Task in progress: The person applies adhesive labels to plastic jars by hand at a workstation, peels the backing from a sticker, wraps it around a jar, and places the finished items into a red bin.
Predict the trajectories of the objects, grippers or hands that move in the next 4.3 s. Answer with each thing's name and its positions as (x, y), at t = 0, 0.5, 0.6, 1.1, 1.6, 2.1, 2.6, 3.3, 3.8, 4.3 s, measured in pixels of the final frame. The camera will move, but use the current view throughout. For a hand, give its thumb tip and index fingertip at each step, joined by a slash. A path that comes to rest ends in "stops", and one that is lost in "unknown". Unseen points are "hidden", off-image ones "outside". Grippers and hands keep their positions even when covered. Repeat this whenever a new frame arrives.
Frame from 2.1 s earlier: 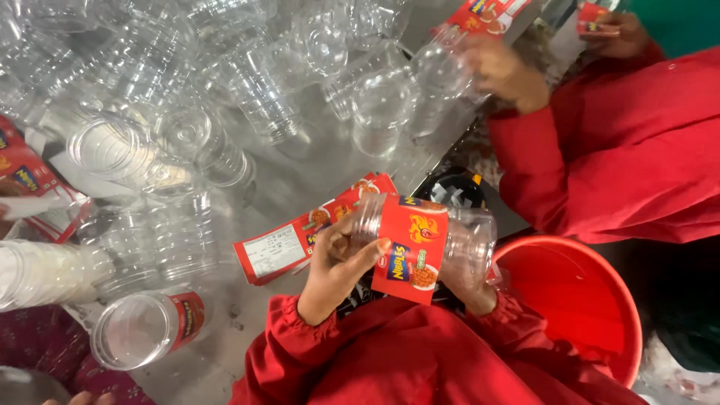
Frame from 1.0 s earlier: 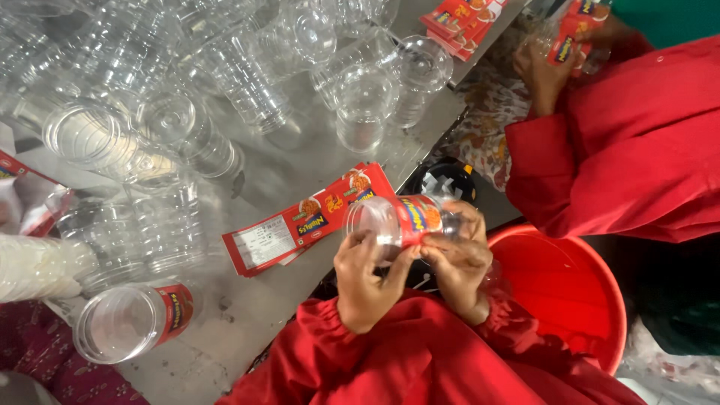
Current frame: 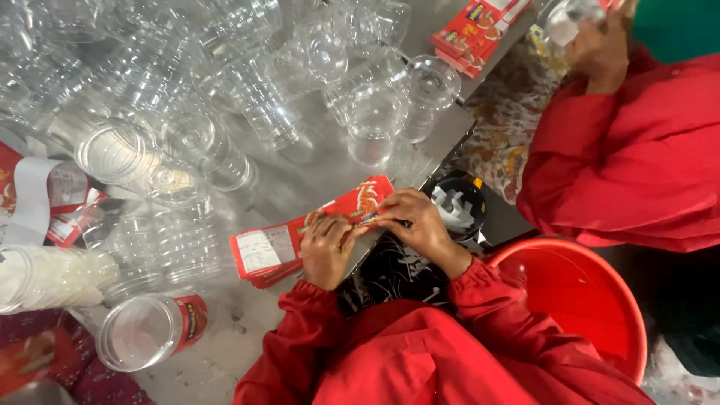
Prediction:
red Noodles label: (315, 227) (332, 260) (329, 258) (480, 248) (392, 282) (398, 284) (390, 295) (402, 253) (383, 257) (389, 280)
left hand: (361, 228)/(349, 228) (403, 260)/(403, 254) (396, 260)/(393, 252) (333, 228)/(305, 191) (386, 261)/(386, 250) (394, 263)/(384, 263) (380, 265)/(385, 263) (355, 251)/(338, 230) (339, 252)/(331, 253) (384, 268)/(386, 261)
right hand: (379, 226)/(379, 214) (408, 248)/(413, 244) (409, 244)/(411, 241) (552, 194)/(544, 199) (399, 260)/(402, 245) (407, 256)/(403, 247) (392, 268)/(391, 259) (404, 253)/(399, 262) (433, 241)/(430, 242) (393, 272)/(389, 257)

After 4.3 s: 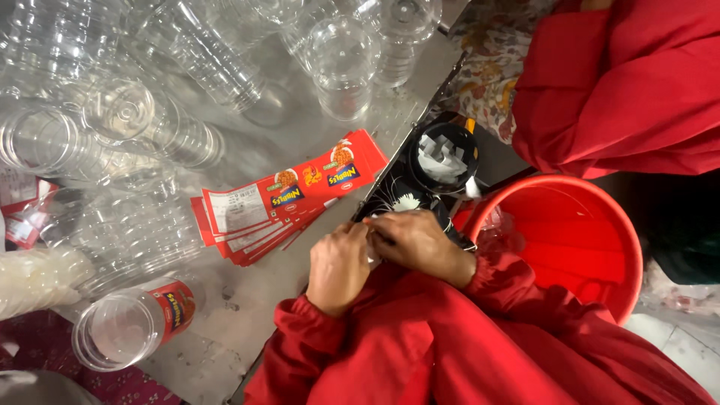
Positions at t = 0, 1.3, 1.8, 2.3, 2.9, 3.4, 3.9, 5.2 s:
clear plastic jar: (342, 68) (342, 68) (342, 68) (342, 68) (342, 68) (342, 68) (342, 68) (390, 263)
red Noodles label: (371, 250) (368, 239) (372, 238) (367, 246) (371, 249) (356, 229) (391, 179) (389, 261)
left hand: (365, 237)/(367, 230) (359, 230)/(363, 220) (364, 228)/(363, 221) (360, 234)/(360, 232) (363, 229)/(361, 223) (339, 213)/(334, 211) (366, 173)/(356, 164) (368, 260)/(374, 235)
right hand: (376, 240)/(370, 224) (391, 192)/(388, 197) (381, 205)/(376, 202) (372, 233)/(371, 224) (373, 231)/(370, 219) (432, 149)/(441, 166) (405, 215)/(396, 206) (380, 235)/(383, 226)

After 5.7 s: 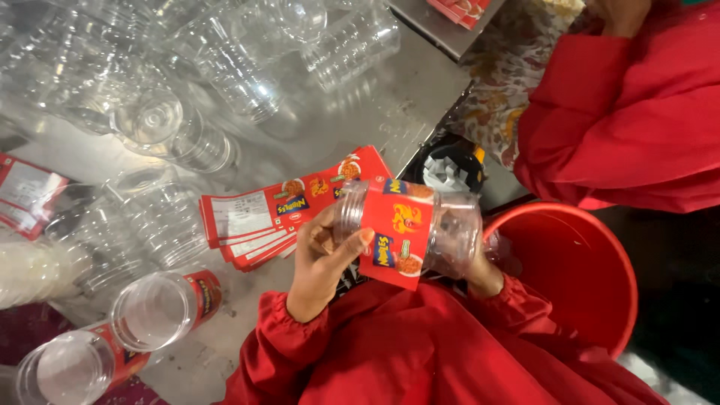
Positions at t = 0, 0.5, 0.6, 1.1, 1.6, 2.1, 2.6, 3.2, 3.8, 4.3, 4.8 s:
clear plastic jar: (407, 225) (415, 217) (415, 224) (491, 239) hidden hidden hidden hidden hidden hidden hidden
red Noodles label: (396, 233) (410, 217) (416, 220) (478, 239) hidden hidden hidden hidden hidden hidden hidden
red Noodles label: (295, 198) (295, 198) (295, 198) (295, 198) (301, 193) (451, 105) (393, 200) (389, 204) (387, 208) (386, 231) (381, 230)
left hand: (369, 235)/(370, 208) (387, 252)/(371, 198) (391, 253)/(384, 210) (417, 253)/(407, 230) (349, 193)/(344, 195) (332, 196)/(330, 164) (380, 233)/(383, 230) (374, 232)/(374, 232) (372, 235)/(371, 235) (378, 226)/(377, 222) (368, 219)/(362, 217)
right hand: (418, 243)/(421, 225) (416, 263)/(424, 264) (421, 267)/(427, 258) (504, 234)/(514, 205) (403, 206)/(405, 184) (519, 133)/(522, 133) (392, 231)/(395, 216) (384, 231)/(388, 222) (382, 234)/(384, 217) (396, 222)/(394, 216) (468, 160)/(466, 173)

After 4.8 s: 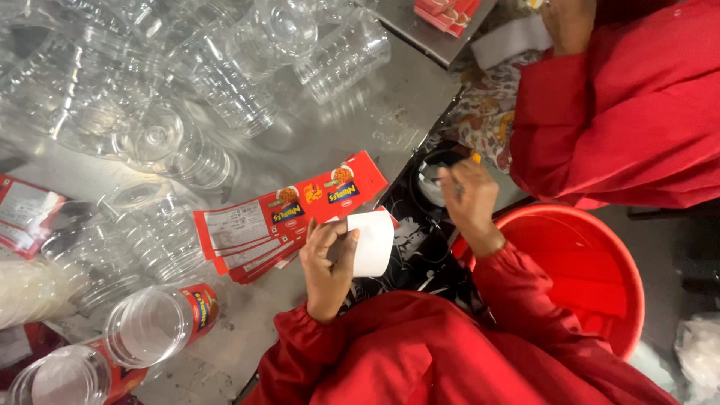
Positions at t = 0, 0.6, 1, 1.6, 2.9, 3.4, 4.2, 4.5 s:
clear plastic jar: (180, 149) (180, 149) (180, 149) (180, 149) (180, 149) (186, 151) (398, 275) (390, 267)
red Noodles label: (369, 242) (380, 243) (357, 239) (367, 259) (364, 220) (438, 211) (402, 284) (377, 274)
left hand: (356, 232)/(350, 230) (383, 261)/(380, 238) (314, 238)/(301, 241) (365, 248)/(364, 247) (355, 217)/(348, 214) (243, 145)/(132, 152) (371, 283)/(381, 244) (361, 271)/(365, 240)
right hand: (451, 165)/(451, 179) (399, 256)/(405, 254) (414, 222)/(413, 221) (376, 238)/(369, 234) (377, 267)/(370, 254) (471, 204)/(468, 198) (401, 256)/(398, 250) (424, 225)/(433, 216)

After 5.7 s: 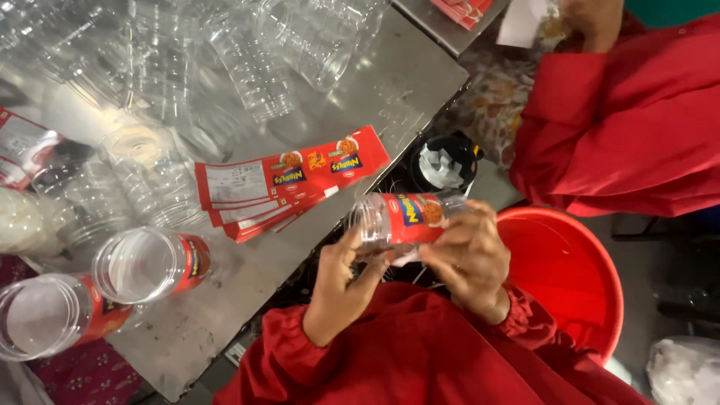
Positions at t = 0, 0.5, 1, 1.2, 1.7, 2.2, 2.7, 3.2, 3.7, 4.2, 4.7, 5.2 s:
clear plastic jar: (411, 219) (403, 247) hidden hidden hidden hidden hidden hidden hidden hidden hidden hidden
red Noodles label: (413, 218) (427, 240) hidden hidden hidden hidden hidden hidden hidden hidden hidden hidden
bunch of labelled plastic jars: (107, 289) (107, 289) (107, 289) (107, 289) (98, 302) (182, 299) (430, 225) (522, 287) hidden hidden hidden hidden
red Noodles label: (294, 171) (294, 171) (294, 171) (294, 171) (294, 171) (294, 171) (294, 171) (305, 169) (305, 169) (309, 175) (308, 175) (319, 164)
left hand: (389, 256)/(388, 220) (421, 299)/(413, 277) (113, 363)/(37, 396) (88, 373)/outside outside (75, 332)/(56, 336) (307, 247)/(303, 242) (362, 170)/(352, 128) (349, 165)/(347, 140) (336, 159)/(338, 153) (342, 159)/(344, 153) (361, 164)/(356, 146)
right hand: (418, 266)/(427, 261) (450, 224)/(425, 192) (331, 272)/(307, 239) (211, 290)/(166, 277) (89, 362)/outside (198, 316)/(80, 279) (489, 246)/(479, 219) (535, 245)/(538, 219) (418, 176)/(412, 163) (412, 170)/(405, 161) (382, 147)/(381, 114) (381, 146)/(382, 135)

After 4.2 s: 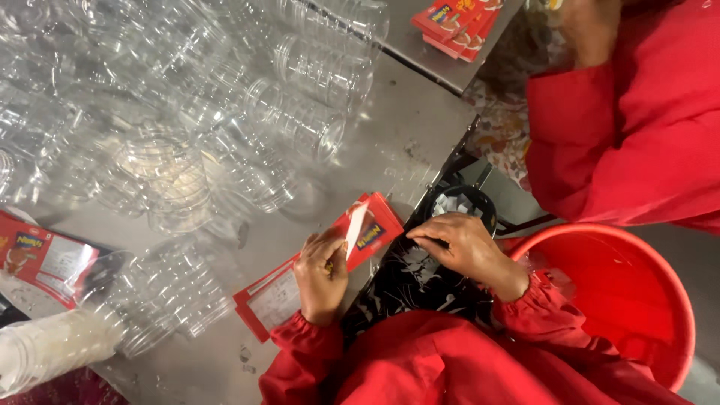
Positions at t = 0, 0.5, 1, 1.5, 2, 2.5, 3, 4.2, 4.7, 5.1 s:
red Noodles label: (321, 263) (319, 266) (328, 250) (312, 264) (411, 209) (374, 271) (376, 252) (382, 264) (405, 303) (399, 303)
left hand: (343, 245)/(344, 238) (350, 241)/(350, 235) (369, 240)/(361, 225) (356, 249)/(352, 229) (402, 290)/(394, 256) (377, 288)/(380, 282) (383, 284)/(383, 276) (360, 277)/(358, 270) (392, 315)/(378, 298) (392, 300)/(389, 285)
right hand: (420, 243)/(411, 235) (384, 231)/(377, 201) (385, 224)/(383, 213) (376, 239)/(367, 220) (420, 268)/(416, 261) (385, 281)/(386, 275) (388, 279)/(391, 267) (407, 290)/(392, 263) (406, 294)/(410, 283) (398, 287)/(402, 282)

